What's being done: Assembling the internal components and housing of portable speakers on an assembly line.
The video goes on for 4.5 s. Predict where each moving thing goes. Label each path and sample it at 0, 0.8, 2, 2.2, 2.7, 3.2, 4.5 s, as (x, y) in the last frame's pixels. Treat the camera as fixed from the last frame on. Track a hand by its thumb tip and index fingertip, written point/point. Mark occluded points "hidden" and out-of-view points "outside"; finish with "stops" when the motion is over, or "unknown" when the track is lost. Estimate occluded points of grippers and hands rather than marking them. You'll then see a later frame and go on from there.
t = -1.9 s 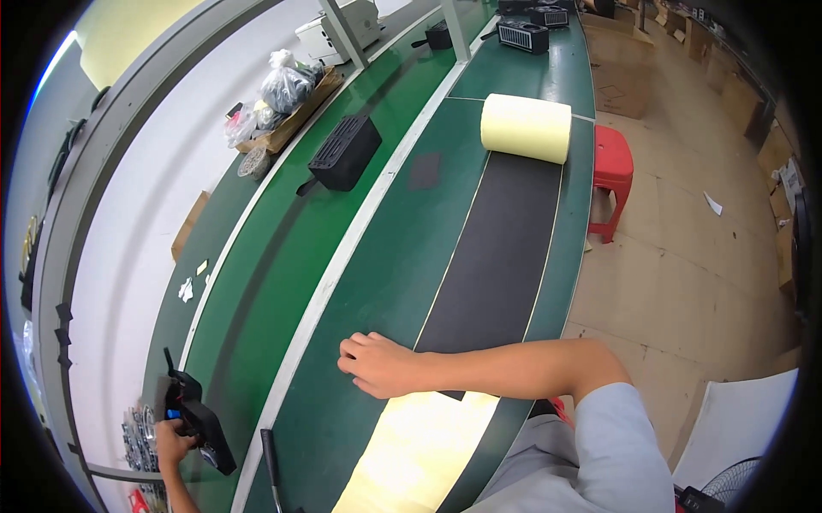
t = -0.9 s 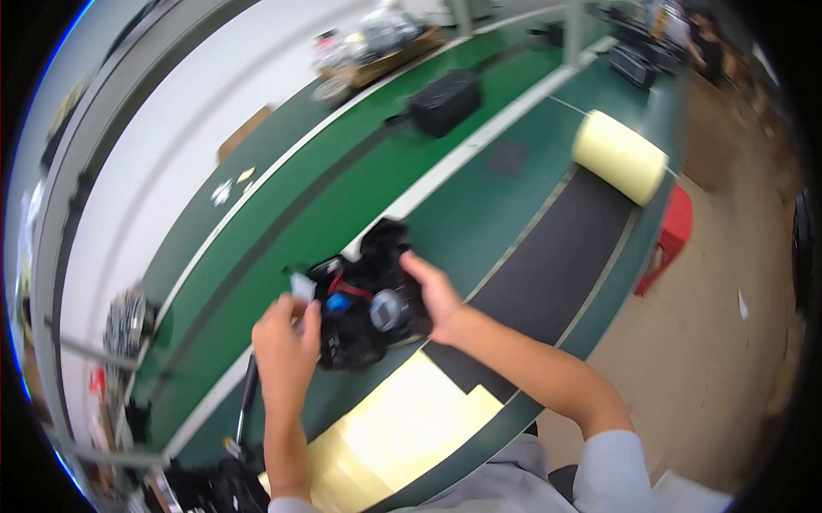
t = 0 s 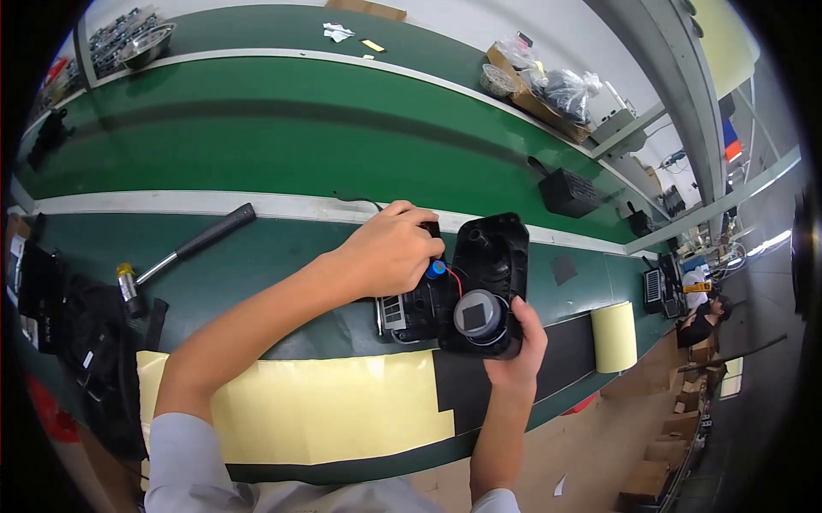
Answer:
black portable speaker with solar panel: (452, 290) (429, 277) (422, 272) (425, 270) (430, 267) (442, 260) (441, 263)
left hand: (421, 257)/(429, 257) (391, 209)/(393, 210) (392, 238)/(397, 200) (385, 234)/(399, 200) (383, 227)/(388, 222) (394, 222)/(395, 218) (439, 217)/(419, 216)
right hand: (520, 297)/(499, 273) (457, 288)/(482, 231) (418, 293)/(435, 228) (409, 297)/(432, 229) (416, 306)/(442, 236) (419, 283)/(433, 215) (458, 246)/(475, 245)

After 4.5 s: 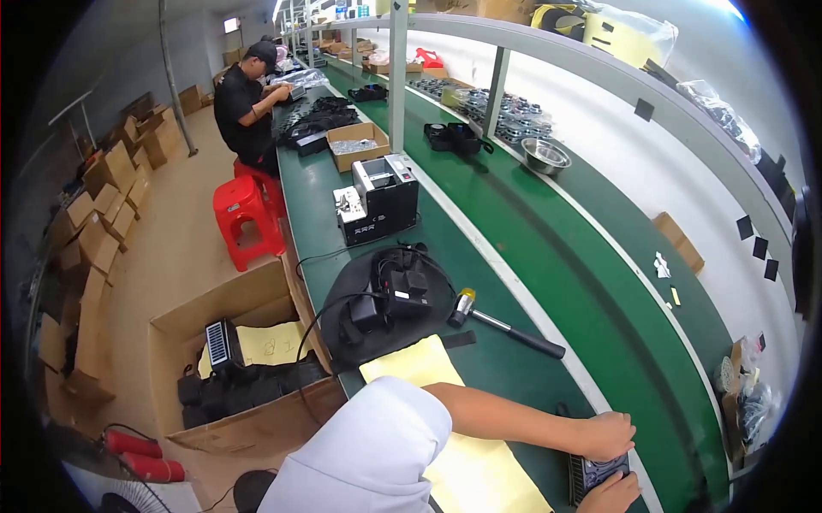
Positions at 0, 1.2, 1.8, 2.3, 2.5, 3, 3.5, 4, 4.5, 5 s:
black portable speaker with solar panel: (598, 475) (604, 456) (608, 470) (664, 381) (659, 371) (683, 439) stops
left hand: (627, 446)/(617, 437) (612, 423)/(608, 416) (625, 422)/(617, 412) (636, 321)/(632, 310) (627, 315)/(623, 310) (634, 345)/(630, 351) (623, 425)/(631, 443) (614, 448)/(622, 460) (613, 450)/(611, 455) (619, 447)/(620, 458)
right hand: (622, 468)/(627, 476) (622, 462)/(623, 467) (599, 464)/(595, 451) (645, 394)/(669, 368) (619, 384)/(650, 364) (611, 460)/(628, 452) (616, 474)/(622, 473) (618, 478)/(623, 476) stops

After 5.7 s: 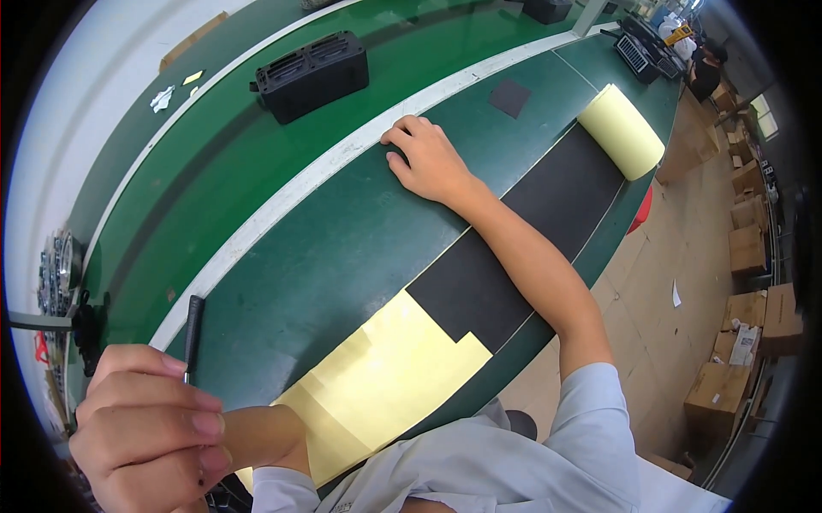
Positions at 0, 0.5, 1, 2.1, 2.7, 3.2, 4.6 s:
left hand: (193, 455)/(201, 465) (198, 448)/(205, 450) (231, 416)/(224, 411) (439, 305)/(427, 293) (440, 305)/(432, 290) (440, 307)/(435, 291) (421, 293)/(397, 267)
right hand: (394, 157)/(387, 142) (395, 155)/(389, 141) (527, 273)/(529, 267) (484, 323)/(500, 304) (481, 317)/(491, 293) (474, 309)/(481, 284) (453, 278)/(454, 252)

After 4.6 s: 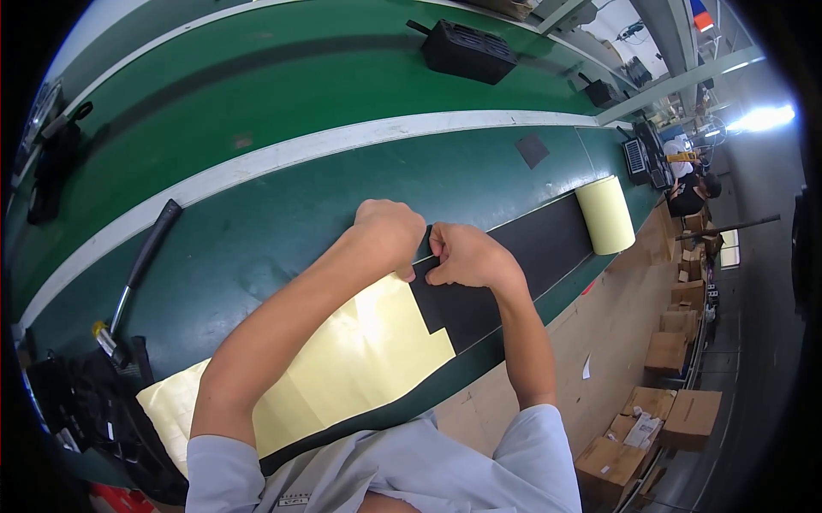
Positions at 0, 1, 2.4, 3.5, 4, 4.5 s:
left hand: (406, 282)/(389, 252) (399, 278)/(386, 254) (400, 280)/(390, 252) (417, 271)/(407, 253) (438, 351)/(428, 348) (420, 355)/(422, 352)
right hand: (436, 279)/(446, 256) (474, 295)/(473, 292) (475, 348)/(485, 317) (471, 328)/(486, 290) (465, 320)/(480, 281) (459, 312)/(469, 272)

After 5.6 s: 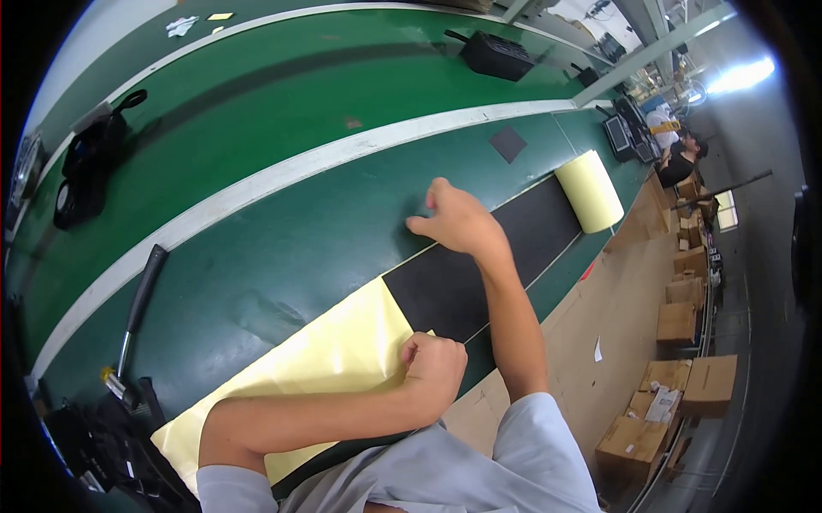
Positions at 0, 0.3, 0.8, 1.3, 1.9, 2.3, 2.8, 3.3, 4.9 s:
black speaker rear housing with strap: (96, 144) (96, 144) (96, 144) (96, 144) (96, 144) (96, 144) (96, 144) (96, 144) (120, 111)
black speaker front housing with driver: (80, 201) (80, 201) (80, 201) (80, 201) (80, 201) (80, 201) (80, 201) (80, 201) (123, 155)
small black adhesive foam square: hidden hidden hidden hidden hidden hidden hidden (397, 284) (143, 67)
left hand: (421, 369)/(422, 369) (430, 369)/(426, 358) (432, 378)/(443, 342) (429, 378)/(440, 345) (427, 382)/(439, 346) (433, 379)/(444, 343) (433, 378)/(446, 342) (444, 373)/(454, 338) (443, 422)/(425, 391)
right hand: (416, 229)/(437, 207) (448, 274)/(460, 253) (421, 297)/(409, 285) (407, 300)/(398, 291) (418, 292)/(408, 285) (444, 271)/(437, 266) (456, 262)/(450, 259) (411, 292)/(387, 275) (156, 106)/(142, 63)

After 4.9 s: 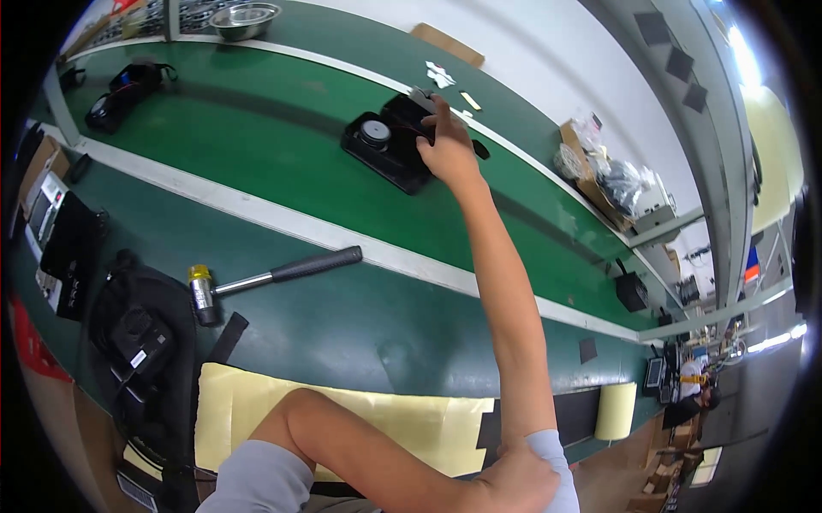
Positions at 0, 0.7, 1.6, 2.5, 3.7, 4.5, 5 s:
black speaker rear housing with strap: (417, 122) (445, 164) (420, 328) (420, 328) (401, 321) (426, 320) (446, 337)
black speaker front housing with driver: (385, 150) (431, 222) (464, 366) (464, 366) (495, 365) (534, 355) (529, 346)
small black adhesive foam square: (430, 95) (411, 132) (473, 381) (442, 372) (464, 368) (506, 349) (490, 356)
left hand: (513, 492)/(508, 471) (506, 489)/(497, 474) outside/(483, 512) (458, 464)/(463, 454) (430, 286)/(432, 273) (427, 279)/(416, 259) (461, 283)/(472, 285)
right hand: (421, 140)/(438, 96) (456, 192)/(419, 136) (481, 380)/(492, 377) (499, 361)/(503, 369) (510, 353)/(479, 345) (548, 338)/(526, 327) (541, 331)/(520, 308)

